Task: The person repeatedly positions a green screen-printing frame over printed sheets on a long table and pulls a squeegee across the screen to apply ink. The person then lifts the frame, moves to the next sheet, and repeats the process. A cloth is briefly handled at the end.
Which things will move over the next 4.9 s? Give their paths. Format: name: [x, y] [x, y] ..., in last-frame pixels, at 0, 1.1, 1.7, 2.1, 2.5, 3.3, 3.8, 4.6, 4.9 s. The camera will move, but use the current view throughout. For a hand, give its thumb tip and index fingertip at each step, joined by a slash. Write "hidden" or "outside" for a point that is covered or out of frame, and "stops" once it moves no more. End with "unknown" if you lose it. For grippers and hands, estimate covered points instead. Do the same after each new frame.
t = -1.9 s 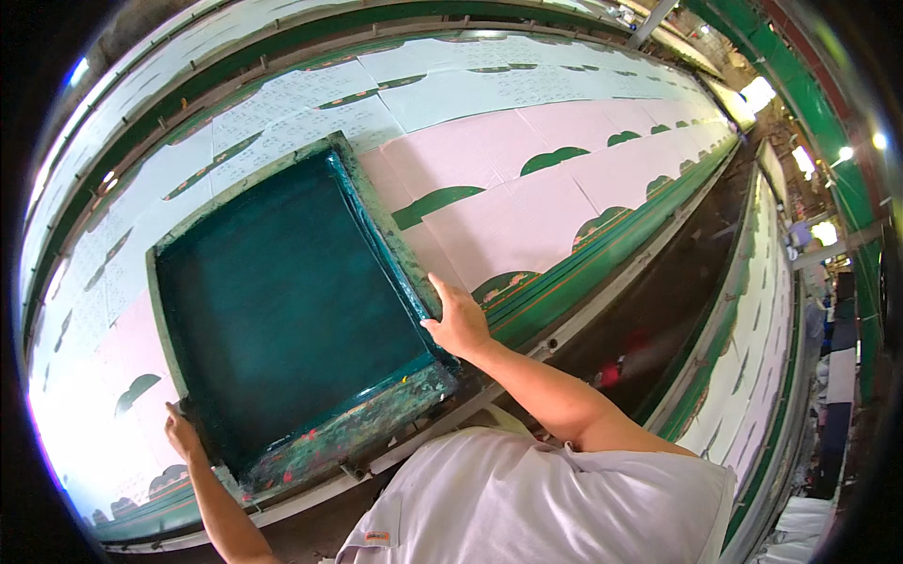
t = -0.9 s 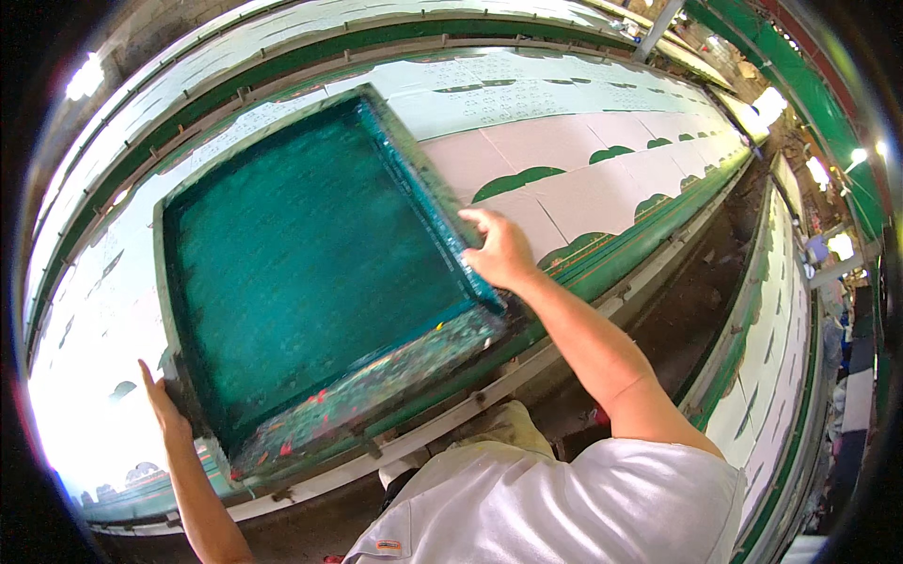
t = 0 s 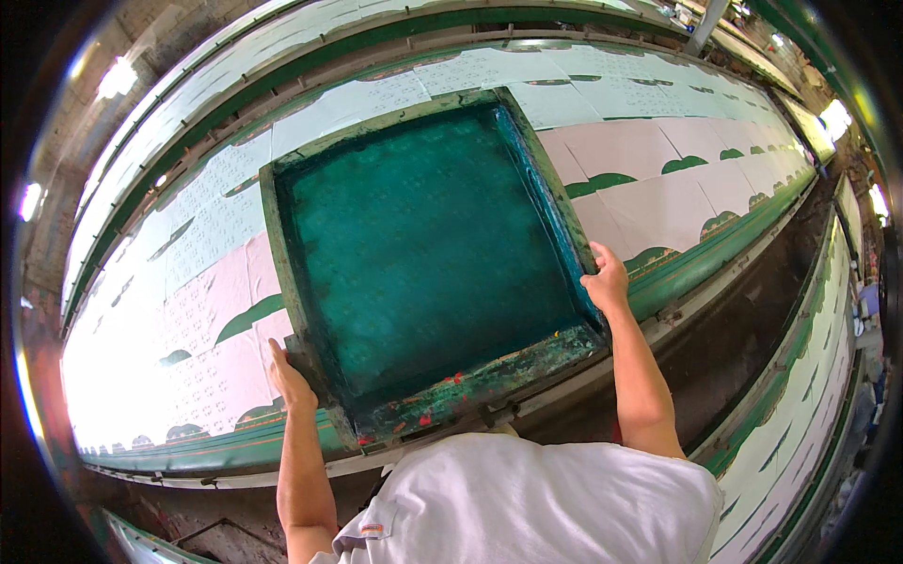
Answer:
green screen-printing frame: [426, 258] [411, 266] [414, 286] [420, 283] [414, 270] [414, 261] [419, 271] [425, 273] [432, 266]
paint-stained squeegee: [480, 384] [458, 375] [462, 382] [443, 331] [402, 216] [386, 165] [403, 215] [463, 378] [467, 375]
left hand: [267, 340]/[294, 347] [296, 321]/[317, 341] [299, 318]/[315, 329] [299, 323]/[313, 335] [293, 332]/[307, 354] [287, 341]/[299, 367] [287, 331]/[301, 356] [293, 318]/[298, 319] [285, 319]/[290, 323]
right hand: [584, 279]/[592, 244] [492, 372]/[470, 365] [489, 375]/[462, 370] [456, 324]/[434, 320] [413, 213]/[393, 211] [400, 159]/[380, 159] [413, 210]/[398, 213] [461, 396]/[452, 369] [457, 410]/[450, 375]

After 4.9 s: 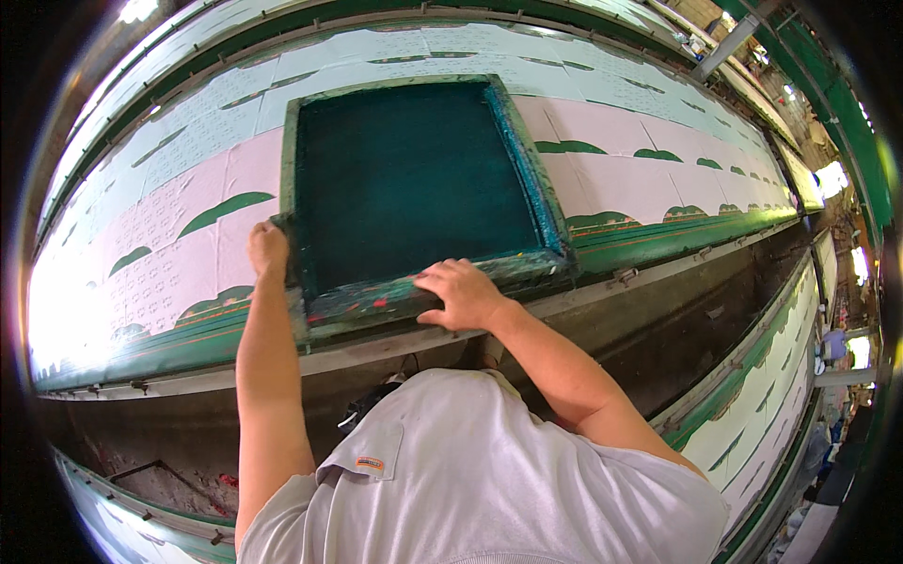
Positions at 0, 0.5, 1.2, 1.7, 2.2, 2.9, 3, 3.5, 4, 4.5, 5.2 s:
green screen-printing frame: [416, 195] [419, 187] [421, 186] [485, 153] [623, 148] [654, 167] [656, 167] [659, 170] [649, 174] [662, 176] [657, 177]
paint-stained squeegee: [437, 285] [441, 293] [445, 305] [506, 266] [644, 231] [677, 241] [680, 240] [682, 240] [689, 235] [687, 227] [668, 180]
left hand: [265, 219]/[268, 227] [252, 230]/[249, 243] [249, 230]/[258, 262] [271, 181]/[291, 212] [492, 131]/[499, 157] [579, 164]/[579, 183] [584, 164]/[582, 182] [595, 167]/[592, 186] [595, 170]/[583, 195] [612, 165]/[595, 178] [610, 173]/[594, 180]
right hand: [421, 319]/[420, 283] [546, 230]/[554, 205] [542, 222]/[548, 193] [595, 183]/[597, 158] [681, 186]/[682, 167] [701, 206]/[704, 188] [703, 206]/[706, 189] [706, 209]/[707, 192] [699, 242]/[694, 229] [697, 226]/[687, 223] [671, 181]/[663, 173]

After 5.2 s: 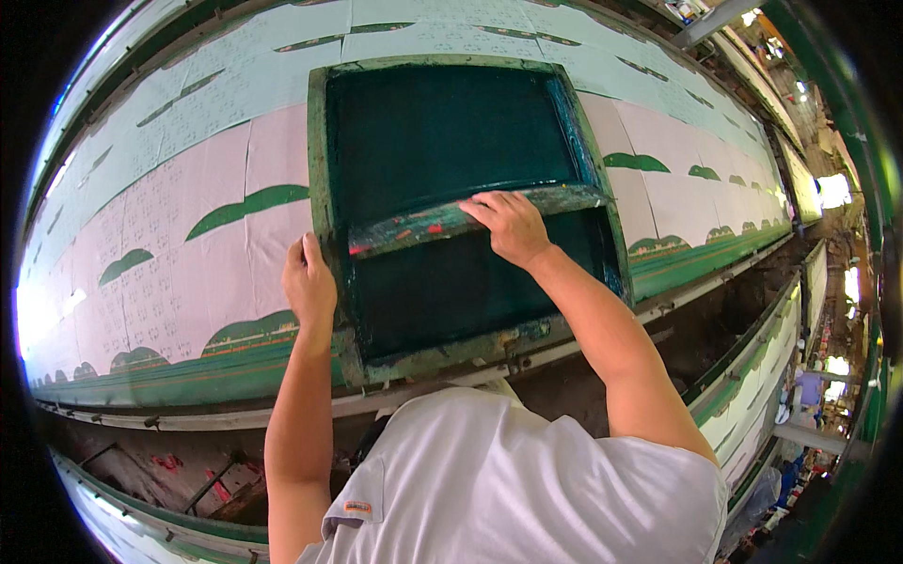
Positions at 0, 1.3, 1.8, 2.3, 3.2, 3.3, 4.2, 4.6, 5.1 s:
green screen-printing frame: [459, 209] [459, 197] [462, 207] [468, 208] [477, 198] [473, 195] [526, 185] [642, 178] [693, 182]
paint-stained squeegee: [477, 216] [445, 81] [478, 216] [495, 321] [495, 319] [490, 318] [531, 309] [643, 271] [700, 262]
left hand: [309, 236]/[308, 239] [298, 247]/[303, 271] [299, 228]/[305, 246] [303, 220]/[305, 230] [264, 247]/[255, 256] [259, 250]/[251, 259] [269, 212]/[296, 237] [427, 147]/[449, 175] [619, 175]/[606, 192]
right hand: [488, 215]/[464, 203] [459, 80]/[437, 72] [491, 214]/[470, 209] [492, 335]/[486, 311] [619, 278]/[607, 277] [618, 279]/[605, 281] [662, 265]/[646, 259] [714, 236]/[704, 236] [732, 234]/[726, 238]

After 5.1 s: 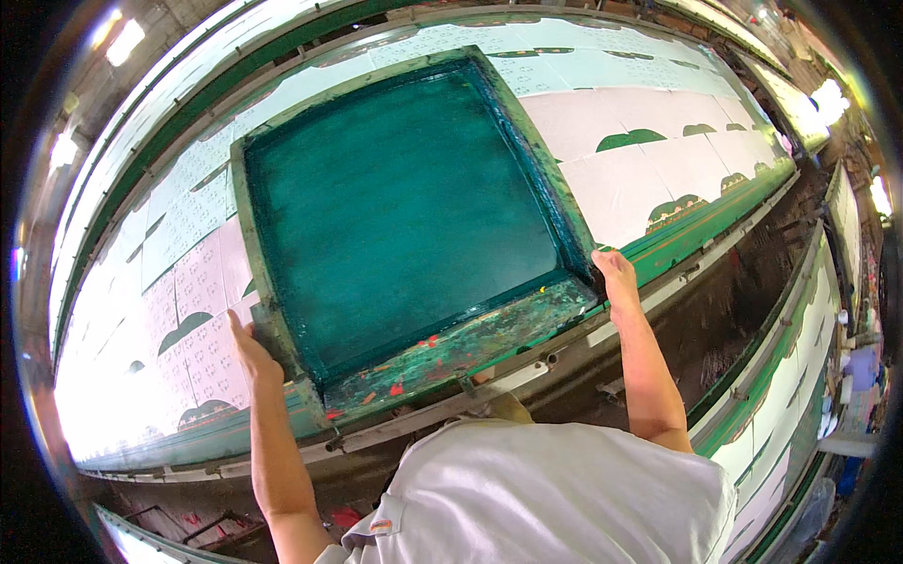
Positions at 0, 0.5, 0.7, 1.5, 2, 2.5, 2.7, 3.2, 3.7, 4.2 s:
green screen-printing frame: [402, 226] [460, 210] [471, 209] [462, 221] [455, 234] [452, 231] [456, 226] [456, 219] [452, 215] [462, 224]
paint-stained squeegee: [463, 351] [518, 334] [523, 331] [511, 318] [512, 327] [483, 267] [460, 212] [420, 125] [418, 118] [440, 165]
left hand: [229, 311]/[263, 316] [277, 296]/[309, 308] [284, 293]/[316, 304] [312, 281]/[338, 307] [329, 272]/[337, 280] [329, 278]/[337, 284] [328, 284]/[334, 291] [323, 294]/[332, 308] [324, 301]/[332, 313] [320, 287]/[332, 314]
right hand: [594, 252]/[594, 261] [631, 247]/[628, 256] [631, 250]/[628, 255] [550, 321]/[524, 309] [545, 318]/[520, 311] [509, 262]/[480, 253] [483, 211]/[455, 203] [431, 123]/[411, 120] [434, 115]/[414, 112] [457, 160]/[439, 161]

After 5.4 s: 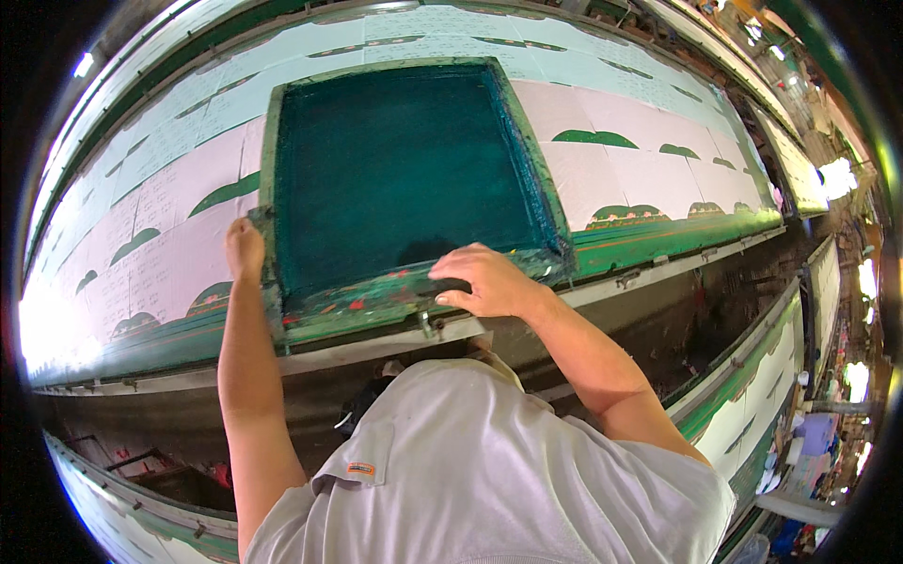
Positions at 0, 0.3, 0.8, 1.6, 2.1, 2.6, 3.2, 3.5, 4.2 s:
green screen-printing frame: [402, 186] [415, 181] [412, 178] [451, 158] [612, 137] [665, 154] [673, 159] [672, 164] [659, 170]
paint-stained squeegee: [423, 285] [431, 291] [431, 293] [458, 279] [627, 232] [684, 233] [694, 238] [693, 237] [688, 222]
left hand: [243, 218]/[249, 222] [230, 224]/[230, 239] [236, 213]/[237, 245] [218, 201]/[239, 238] [384, 119]/[407, 150] [561, 140]/[564, 167] [583, 159]/[576, 177] [595, 158]/[591, 179] [600, 162]/[587, 183]
right hand: [442, 308]/[436, 277] [545, 218]/[548, 188] [570, 201]/[560, 192] [616, 163]/[587, 151] [700, 160]/[681, 147] [720, 179]/[706, 175] [725, 189]/[715, 183] [714, 195]/[715, 184] [695, 222]/[686, 218]

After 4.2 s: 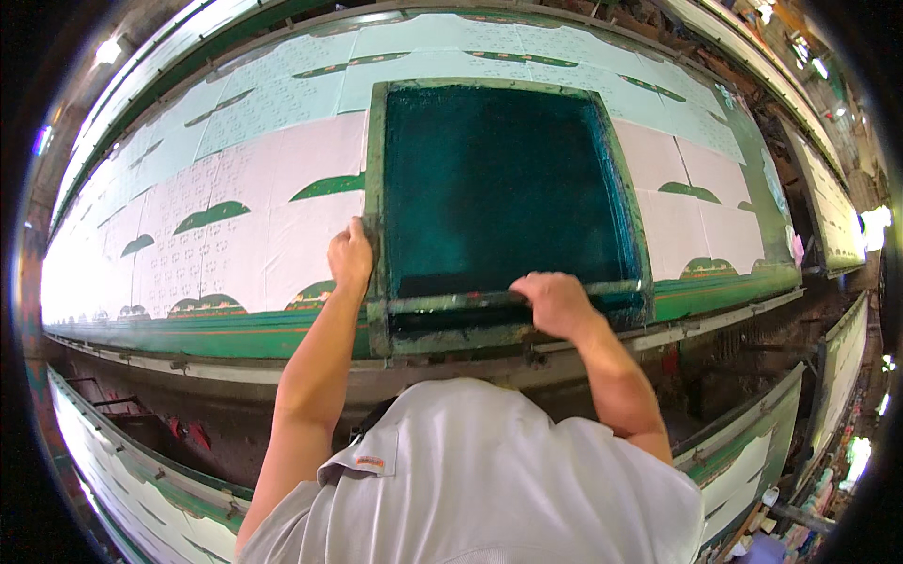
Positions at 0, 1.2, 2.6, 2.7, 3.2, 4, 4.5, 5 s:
paint-stained squeegee: [516, 298] [497, 147] [498, 162] [504, 199] [513, 306] [523, 314] [520, 324] [526, 328]
left hand: [352, 215]/[359, 238] [338, 223]/[350, 237] [342, 221]/[352, 246] [342, 220]/[354, 240] [351, 214]/[358, 220] [324, 221]/[320, 234] [316, 228]/[311, 245] [324, 224]/[327, 242]
right hand: [532, 299]/[517, 290] [506, 152]/[489, 141] [510, 158]/[491, 155] [518, 201]/[500, 196] [525, 310]/[510, 295] [638, 261]/[640, 246] [622, 255]/[638, 229] [625, 251]/[633, 231]

